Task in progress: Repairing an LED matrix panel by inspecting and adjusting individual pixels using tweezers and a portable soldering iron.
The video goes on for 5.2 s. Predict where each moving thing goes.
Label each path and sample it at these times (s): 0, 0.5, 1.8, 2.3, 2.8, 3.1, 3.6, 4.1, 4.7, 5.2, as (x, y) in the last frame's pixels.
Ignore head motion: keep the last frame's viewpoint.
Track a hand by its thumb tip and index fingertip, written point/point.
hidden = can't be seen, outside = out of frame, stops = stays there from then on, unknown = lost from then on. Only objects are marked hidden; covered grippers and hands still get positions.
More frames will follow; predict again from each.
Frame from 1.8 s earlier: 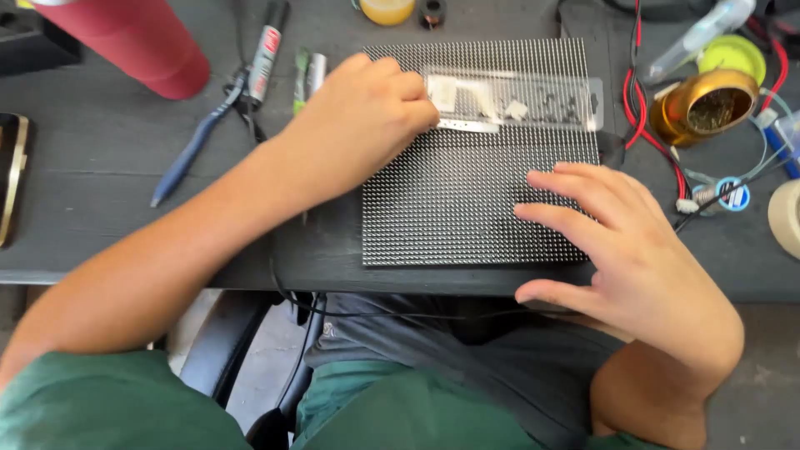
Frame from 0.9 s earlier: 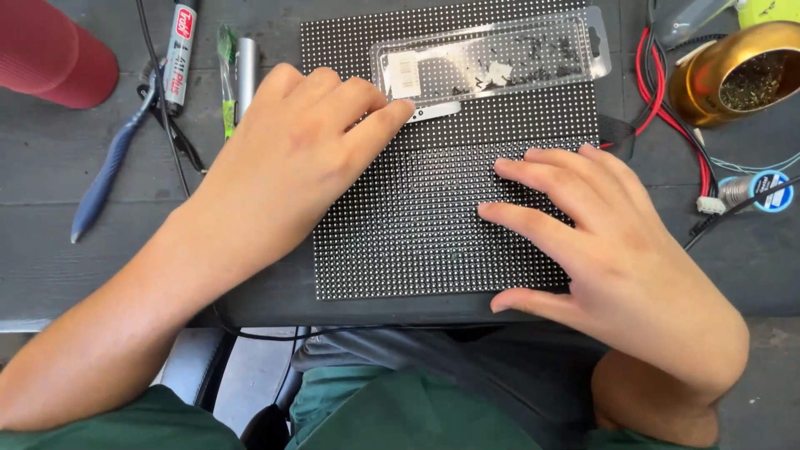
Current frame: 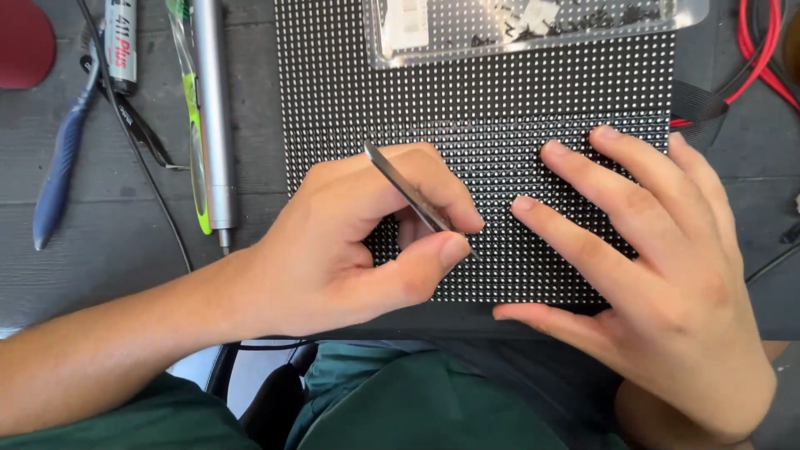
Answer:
metal tweezers: (420, 204) (412, 220) (392, 241) stops
left hand: (460, 242)/(472, 229) (451, 244)/(446, 227) (428, 246)/(418, 246) (428, 246)/(413, 244) (428, 246)/(417, 247) (433, 248)/(418, 246) (430, 248)/(413, 251) (430, 241)/(413, 245) stops
right hand: (495, 306)/(527, 203) (491, 305)/(519, 198) (486, 304)/(513, 201) stops

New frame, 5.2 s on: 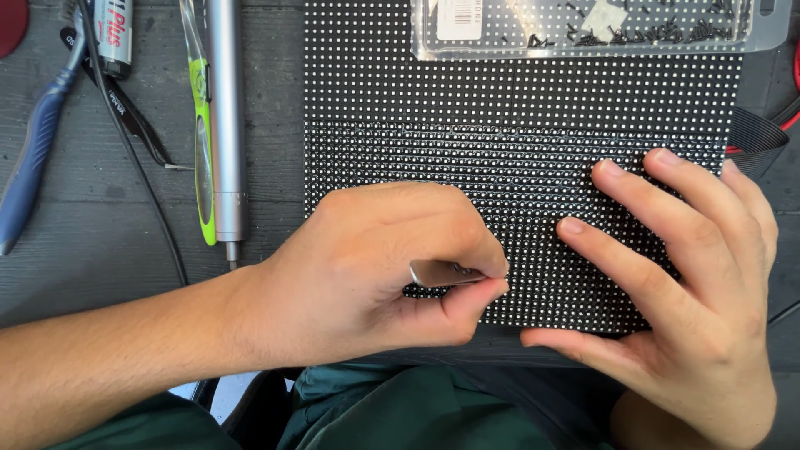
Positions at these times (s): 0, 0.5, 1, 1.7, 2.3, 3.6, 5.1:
metal tweezers: (455, 271) (454, 291) (450, 292) (451, 290) (454, 290) (455, 287) (454, 283)

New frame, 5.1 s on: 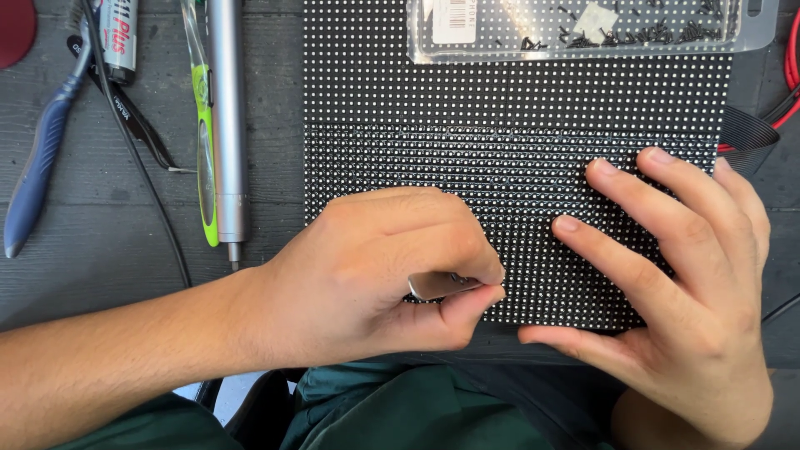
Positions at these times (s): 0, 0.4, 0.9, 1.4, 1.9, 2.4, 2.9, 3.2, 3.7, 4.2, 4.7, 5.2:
metal tweezers: (450, 284) (448, 281) (448, 283) (448, 281) (412, 144) (427, 134) (427, 177) stops
silver pen-shaped electric screwdriver: (229, 119) (229, 119) (229, 119) (229, 119) (229, 119) (229, 119) (229, 119) (229, 119) (228, 171) hidden hidden hidden
right hand: (529, 332)/(567, 223) (528, 332)/(567, 223) (528, 332)/(567, 223) (528, 332)/(567, 223) (540, 352)/(587, 246) (551, 396)/(608, 301) (573, 426)/(640, 338) (576, 428)/(645, 337) (577, 415)/(644, 326) (577, 407)/(647, 311) (567, 364)/(632, 270) (554, 345)/(610, 235)

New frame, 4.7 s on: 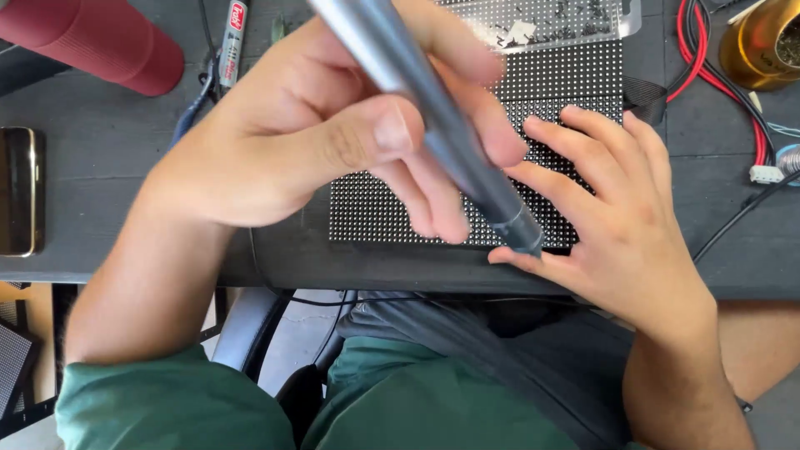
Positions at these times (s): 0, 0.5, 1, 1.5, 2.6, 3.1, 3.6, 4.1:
silver pen-shaped electric screwdriver: (428, 106) (391, 38) (394, 79) (397, 80) (415, 146) (411, 133) (404, 128) (396, 115)
left hand: (407, 116)/(472, 76) (401, 102)/(421, 82) (423, 149)/(446, 125) (406, 147)/(448, 131) (459, 203)/(463, 187) (450, 191)/(459, 182) (440, 190)/(457, 183) (441, 183)/(451, 172)
right hand: (492, 251)/(512, 166) (484, 240)/(508, 154) stops

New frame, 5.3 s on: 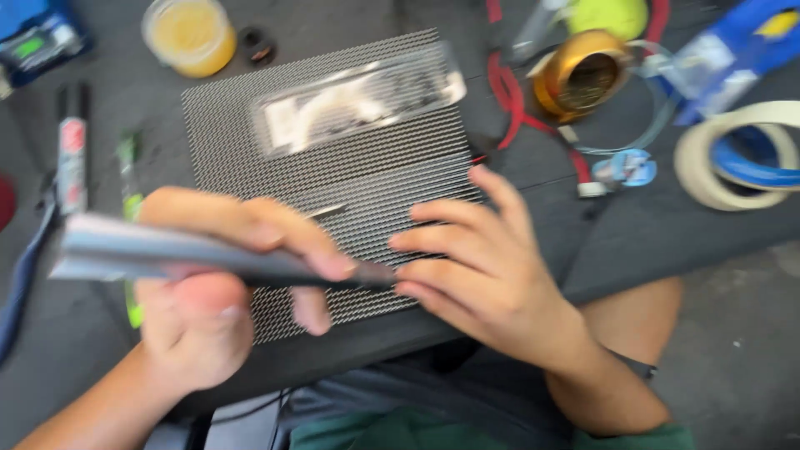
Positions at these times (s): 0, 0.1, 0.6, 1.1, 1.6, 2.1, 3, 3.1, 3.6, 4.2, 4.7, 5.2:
metal tweezers: (312, 214) (312, 214) (312, 214) (312, 214) (312, 214) (312, 214) (193, 212) (197, 201) (255, 201) (285, 234) (267, 229) (264, 233)
silver pen-shaped electric screwdriver: (231, 260) (213, 257) (84, 194) (152, 236) (171, 244) (177, 276) (138, 182) stops
left hand: (218, 283)/(258, 238) (202, 280)/(256, 230) (113, 145)/(133, 168) (173, 176)/(121, 136) (189, 184)/(140, 134) (180, 168)/(133, 151) (253, 224)/(233, 222) (254, 218)/(238, 211) (314, 245)/(310, 228) (329, 255)/(324, 240) (311, 250)/(314, 236) (305, 256)/(306, 227)
right hand: (399, 284)/(407, 277) (415, 280)/(424, 273) (690, 157)/(704, 161) (566, 169)/(561, 167) (597, 207)/(586, 191) (404, 332)/(402, 261) (390, 305)/(394, 249) (391, 304)/(394, 248) (397, 297)/(400, 243) stops

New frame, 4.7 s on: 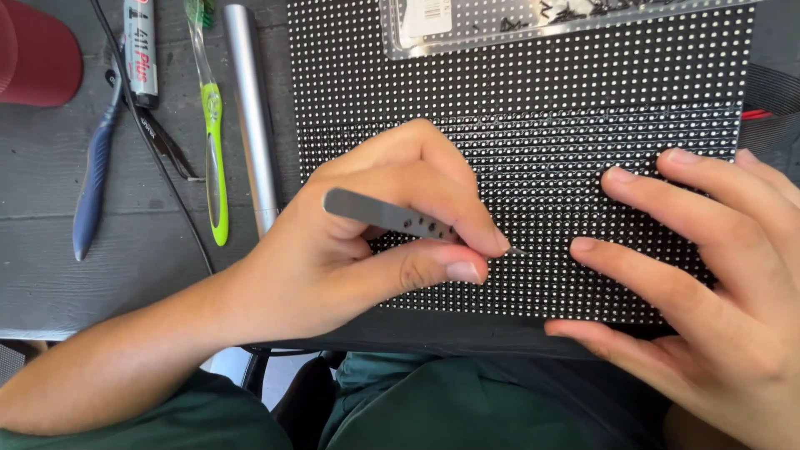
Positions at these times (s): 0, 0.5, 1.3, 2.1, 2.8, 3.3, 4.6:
metal tweezers: (420, 225) (422, 233) (427, 279) (430, 281) stops
left hand: (478, 266)/(490, 245) (460, 266)/(474, 219) (451, 273)/(463, 270) (445, 274)/(460, 278) (448, 274)/(461, 285) (451, 280)/(463, 283) (452, 278)/(466, 291)

